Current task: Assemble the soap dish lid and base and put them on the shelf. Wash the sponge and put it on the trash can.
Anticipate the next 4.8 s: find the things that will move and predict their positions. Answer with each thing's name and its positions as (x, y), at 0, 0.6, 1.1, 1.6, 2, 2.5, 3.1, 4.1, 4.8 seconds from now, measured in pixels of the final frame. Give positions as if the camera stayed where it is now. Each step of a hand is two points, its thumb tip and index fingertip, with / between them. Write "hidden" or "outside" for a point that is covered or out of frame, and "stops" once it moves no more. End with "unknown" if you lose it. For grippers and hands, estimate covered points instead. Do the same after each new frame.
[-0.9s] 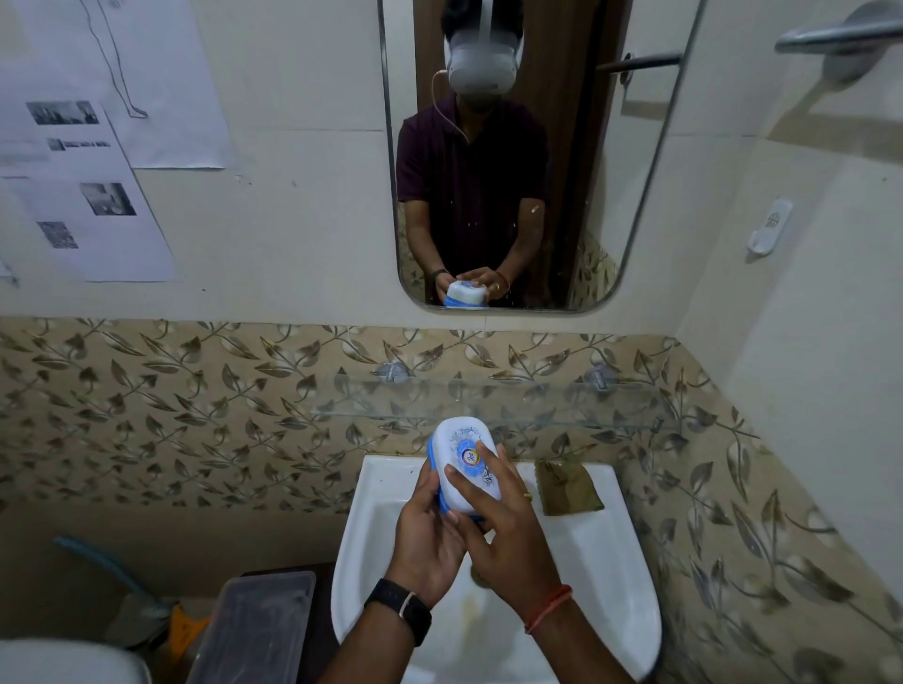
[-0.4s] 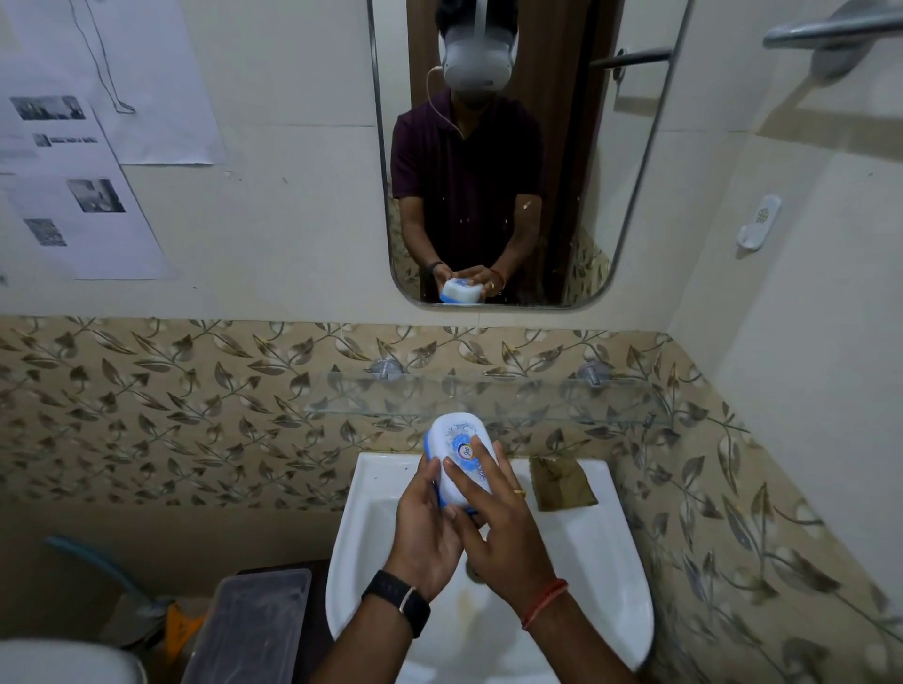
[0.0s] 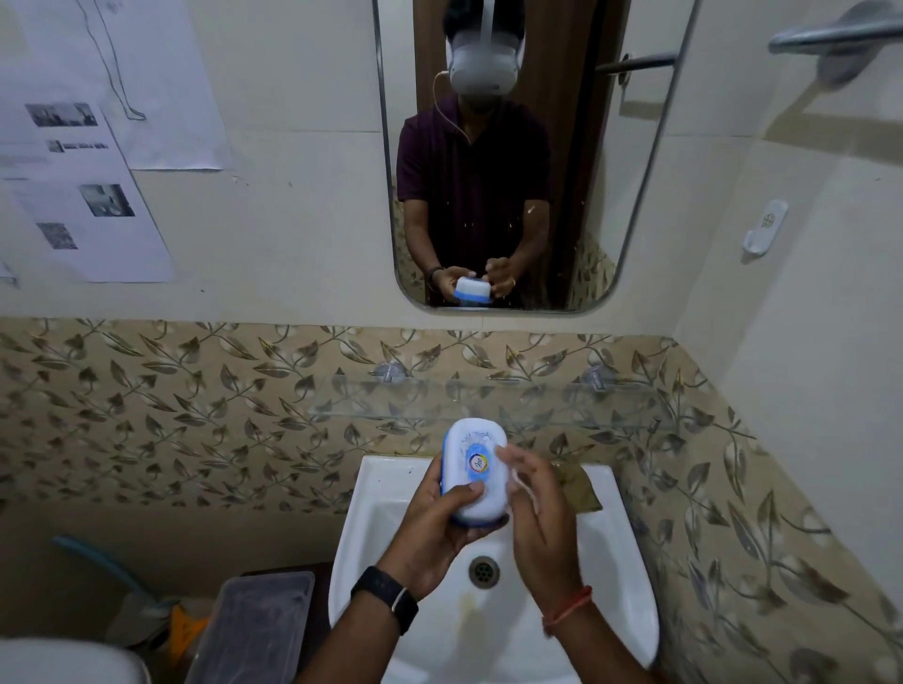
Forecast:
white and blue soap dish: (476, 470) (508, 455) (502, 395) (496, 382) (496, 387) (495, 387) stops
olive-brown sponge pad: (577, 488) (577, 488) (577, 488) (577, 488) (577, 488) (577, 488) (577, 488) (577, 484) (504, 548)
left hand: (489, 488)/(480, 450) (481, 468)/(468, 453) (469, 396)/(470, 391) (471, 374)/(472, 367) (473, 378)/(470, 378) (473, 380)/(465, 376) (556, 512)/(555, 514) (565, 471)/(562, 475) (473, 531)/(489, 518)
right hand: (513, 480)/(504, 447) (538, 456)/(547, 444) (530, 393)/(543, 382) (519, 374)/(531, 366) (519, 376)/(529, 370) (518, 377)/(529, 373) (584, 501)/(580, 505) (589, 583)/(586, 579) (521, 533)/(498, 524)

